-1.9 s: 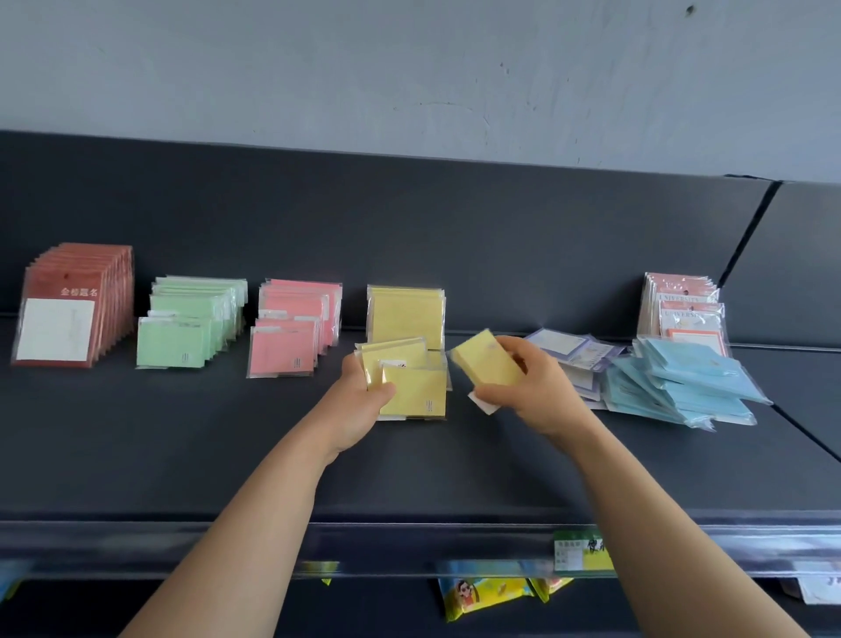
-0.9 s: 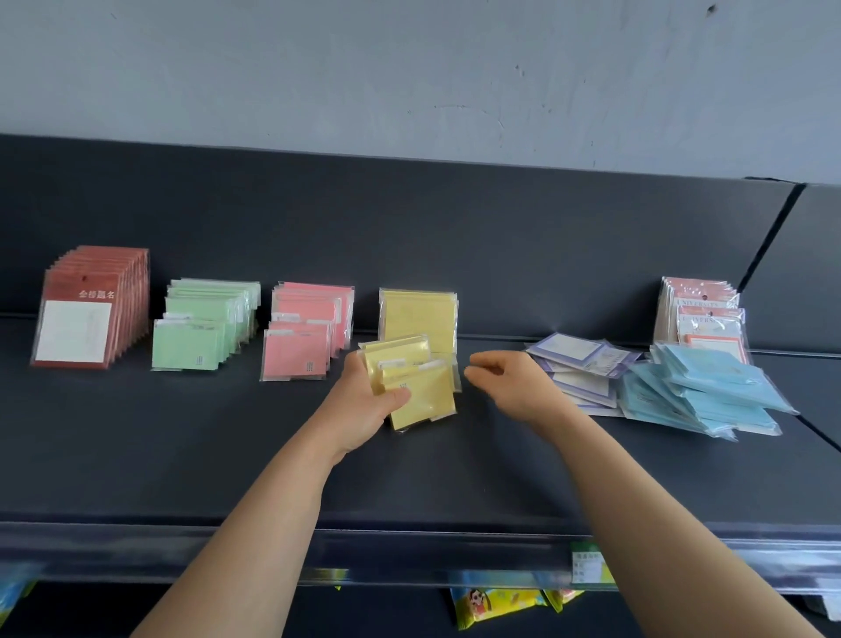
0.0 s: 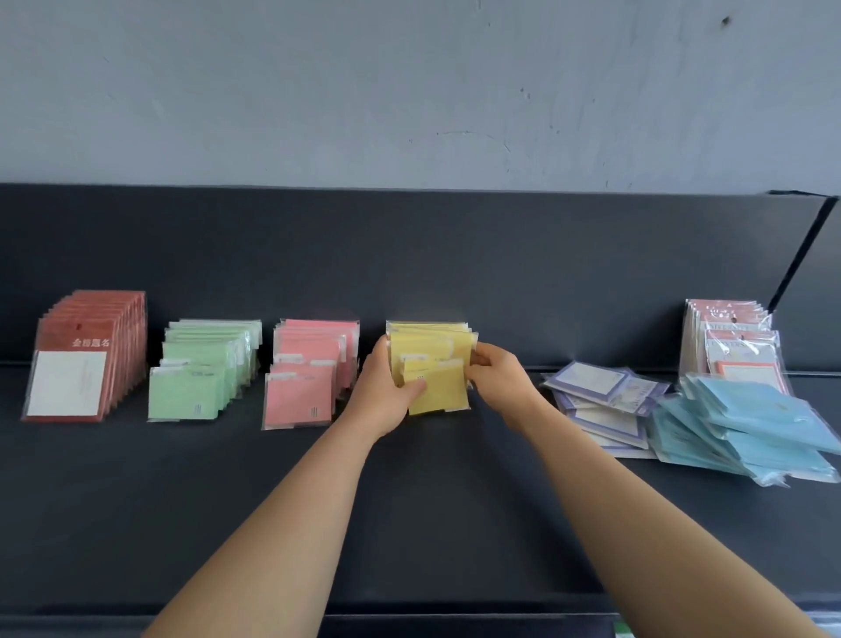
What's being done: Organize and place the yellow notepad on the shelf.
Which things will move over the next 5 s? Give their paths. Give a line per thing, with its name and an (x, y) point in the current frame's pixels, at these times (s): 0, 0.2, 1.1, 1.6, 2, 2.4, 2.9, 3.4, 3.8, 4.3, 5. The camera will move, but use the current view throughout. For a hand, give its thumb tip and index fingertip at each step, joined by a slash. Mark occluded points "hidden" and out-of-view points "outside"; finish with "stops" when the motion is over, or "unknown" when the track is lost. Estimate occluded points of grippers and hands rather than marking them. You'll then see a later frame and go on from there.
small pink notepad: (298, 401) (298, 401) (298, 401) (298, 401) (298, 401) (298, 401) (298, 401) (298, 401) (253, 448) (250, 418) (272, 388)
left hand: (425, 379)/(407, 340) (425, 383)/(390, 342) (422, 394)/(382, 345) (431, 394)/(402, 346) (422, 409)/(403, 336) (420, 407)/(416, 359) (421, 403)/(414, 347) (385, 366)/(370, 343) (292, 452)/(268, 427) (281, 431)/(270, 407) (291, 408)/(277, 384)
right hand: (469, 373)/(447, 358) (454, 400)/(451, 372) (437, 397)/(460, 373) (432, 414)/(446, 355) (444, 387)/(465, 355) (452, 404)/(460, 370) (444, 405)/(462, 360) (444, 372)/(466, 337) (324, 444)/(334, 425) (319, 429)/(333, 393) (313, 399)/(345, 370)

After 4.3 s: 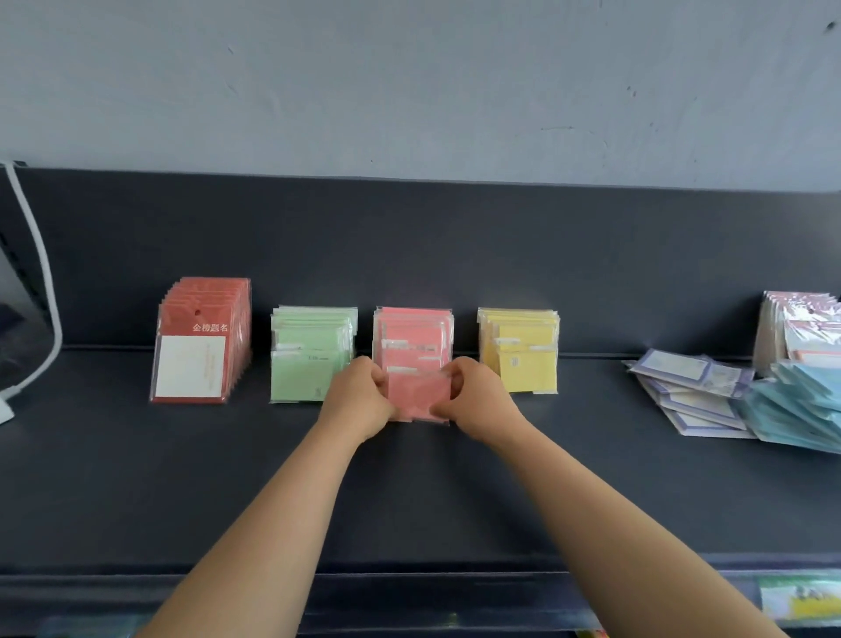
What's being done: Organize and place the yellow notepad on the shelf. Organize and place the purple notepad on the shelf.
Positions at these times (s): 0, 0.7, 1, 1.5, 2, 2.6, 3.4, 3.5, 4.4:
small pink notepad: (419, 396) (410, 371) stops
purple-bordered notepad: (690, 371) (690, 371) (690, 371) (690, 371) (690, 371) (683, 377) (646, 338) stops
purple-bordered notepad: hidden hidden hidden hidden hidden (685, 412) (700, 367) (718, 362) (695, 350)
left hand: (396, 412)/(385, 390) (402, 391)/(382, 368) (401, 389)/(378, 363) (472, 364)/(456, 334) (652, 362)/(622, 347) (695, 391)/(652, 385) (639, 346)/(614, 338) (626, 348)/(608, 337) (647, 341)/(620, 322)
right hand: (435, 410)/(441, 376) (424, 382)/(449, 355) (423, 382)/(449, 353) (526, 380)/(534, 355) (709, 400)/(715, 389) (732, 401)/(715, 376) (751, 354)/(738, 347) (769, 338)/(769, 328) (731, 347)/(737, 335)

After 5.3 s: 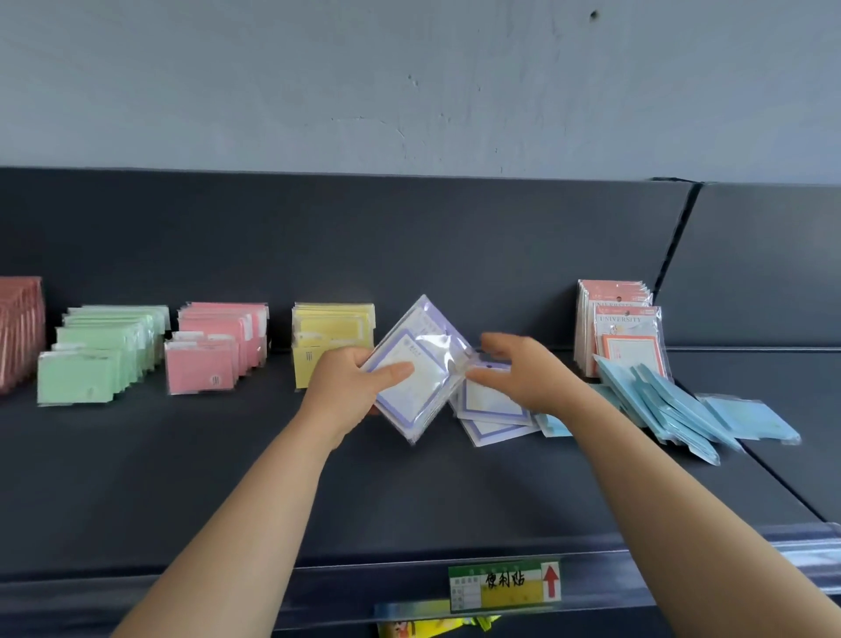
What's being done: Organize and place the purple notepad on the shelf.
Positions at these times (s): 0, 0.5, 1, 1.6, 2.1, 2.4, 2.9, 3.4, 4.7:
purple-bordered notepad: (398, 354) (388, 367) (353, 342) (341, 342) (366, 339) hidden hidden hidden hidden
purple-bordered notepad: (418, 368) (394, 389) (373, 352) (359, 353) (385, 347) hidden hidden hidden hidden
purple-bordered notepad: (493, 395) (470, 354) (385, 389) (373, 392) (396, 390) hidden hidden hidden hidden
pair of purple-bordered notepads: (497, 429) (497, 429) (475, 408) (454, 421) (469, 383) (461, 384) (441, 361) (435, 334) (432, 335)
left hand: (409, 366)/(402, 371) (384, 379)/(378, 372) (372, 376)/(361, 371) (361, 380)/(351, 375) (384, 368)/(377, 371) (441, 368)/(421, 357) (426, 377)/(410, 333) (417, 353)/(405, 325) (384, 341)/(371, 312)
right hand: (464, 374)/(477, 348) (474, 357)/(495, 388) (461, 421)/(487, 407) (438, 416)/(475, 397) (478, 379)/(473, 372) (459, 373)/(458, 367) (456, 386)/(456, 345) (451, 361)/(448, 330) (442, 350)/(470, 301)

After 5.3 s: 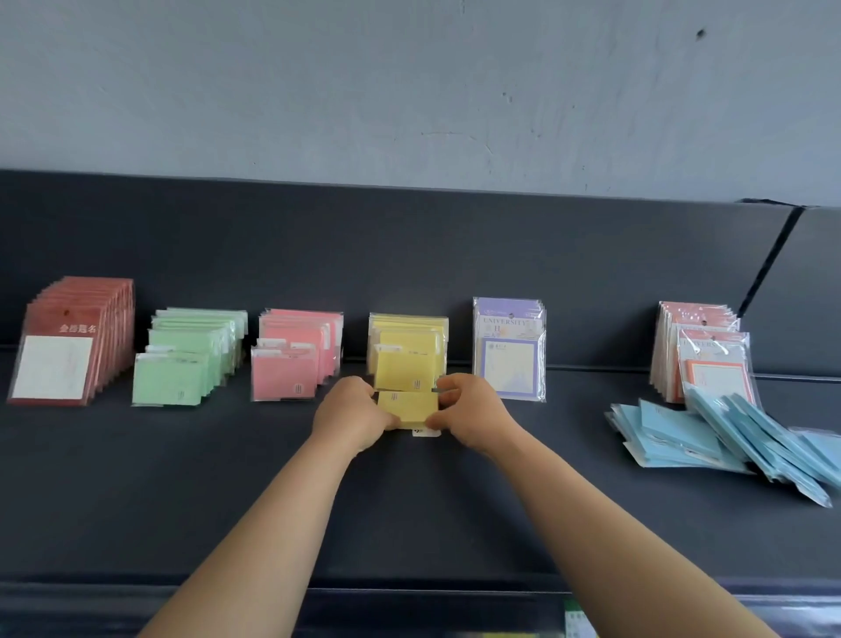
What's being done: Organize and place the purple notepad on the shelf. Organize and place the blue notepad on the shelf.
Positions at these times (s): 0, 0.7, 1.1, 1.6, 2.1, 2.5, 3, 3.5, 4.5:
small yellow notepad: (407, 409) (406, 376) stops
wide blue notepad: hidden hidden hidden hidden (714, 420) (714, 420) (728, 422) (651, 423) (567, 439)
left hand: (401, 422)/(386, 412) (380, 386)/(374, 352) (393, 397)/(366, 360) (392, 381)/(361, 339) (562, 396)/(539, 362) (731, 416)/(688, 389) (720, 419)/(744, 413) (668, 419)/(620, 387) (568, 441)/(555, 419)
right hand: (428, 424)/(437, 386) (425, 389)/(439, 362) (421, 398)/(443, 365) (435, 388)/(451, 350) (609, 396)/(621, 357) (824, 444)/(835, 475) (817, 469)/(795, 441) (812, 457)/(790, 430) (803, 493)/(778, 440)

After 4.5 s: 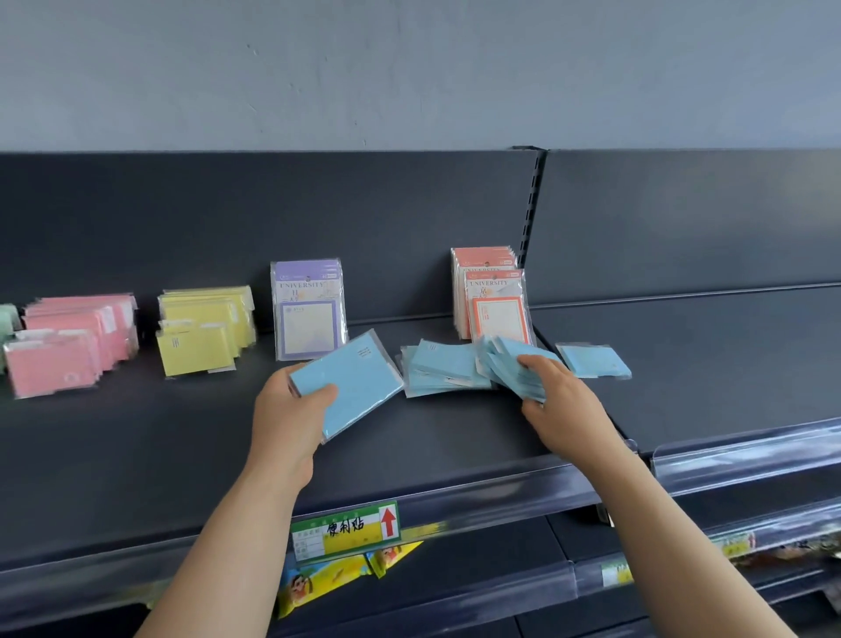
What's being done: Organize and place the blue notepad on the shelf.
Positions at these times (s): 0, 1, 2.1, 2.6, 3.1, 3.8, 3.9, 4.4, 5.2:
wide blue notepad: (347, 384) (322, 384) (364, 343) (349, 342) (343, 366) (322, 381) (336, 383) (284, 357) (285, 368)
wide blue notepad: hidden (437, 367) (410, 343) (395, 338) (362, 361) (335, 373) (348, 375) hidden hidden
wide blue notepad: hidden hidden (413, 383) (413, 383) (413, 383) (411, 342) (394, 351) (330, 369) (330, 383)
square blue notepad: (510, 370) (432, 399) (435, 439) stops
left hand: (333, 386)/(322, 368) (299, 388)/(291, 367) (350, 356)/(351, 322) (339, 353)/(338, 325) (342, 348)/(340, 345) (314, 364)/(317, 353) (326, 359)/(335, 350) (310, 354)/(307, 348) (309, 368)/(308, 367)
right hand: (532, 396)/(522, 356) (445, 444)/(438, 393) (419, 331)/(423, 363) (382, 352)/(427, 310) (405, 352)/(413, 297) (435, 363)/(406, 335) (409, 369)/(389, 346) (434, 388)/(439, 375) (409, 394)/(429, 365)

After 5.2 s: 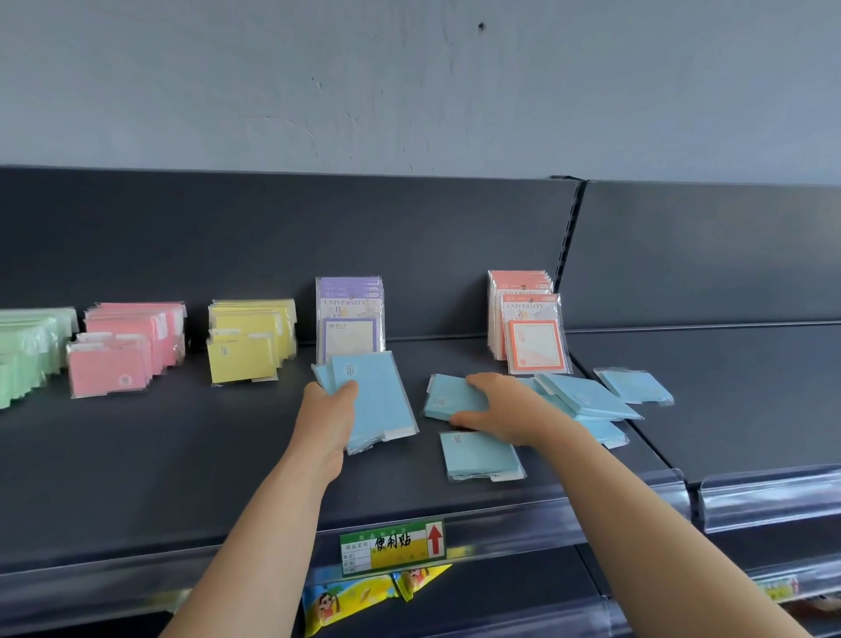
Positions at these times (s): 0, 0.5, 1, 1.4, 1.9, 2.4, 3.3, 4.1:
wide blue notepad: (373, 397) (360, 389) (405, 342) (445, 344) (446, 350) (440, 325) stops
stack of square blue notepads: (456, 399) (456, 395) (446, 421) stops
left hand: (352, 381)/(349, 381) (334, 378)/(336, 372) (390, 344)/(387, 330) (408, 343)/(402, 330) (411, 352)/(407, 353) (406, 337)/(404, 328) (419, 340)/(396, 313) (432, 332)/(401, 312)
right hand: (450, 412)/(467, 384) (448, 412)/(471, 367) (438, 362)/(441, 341) (485, 343)/(472, 304) (485, 359)/(474, 351) (476, 336)/(461, 333) (464, 344)/(464, 319) (453, 334)/(472, 307)

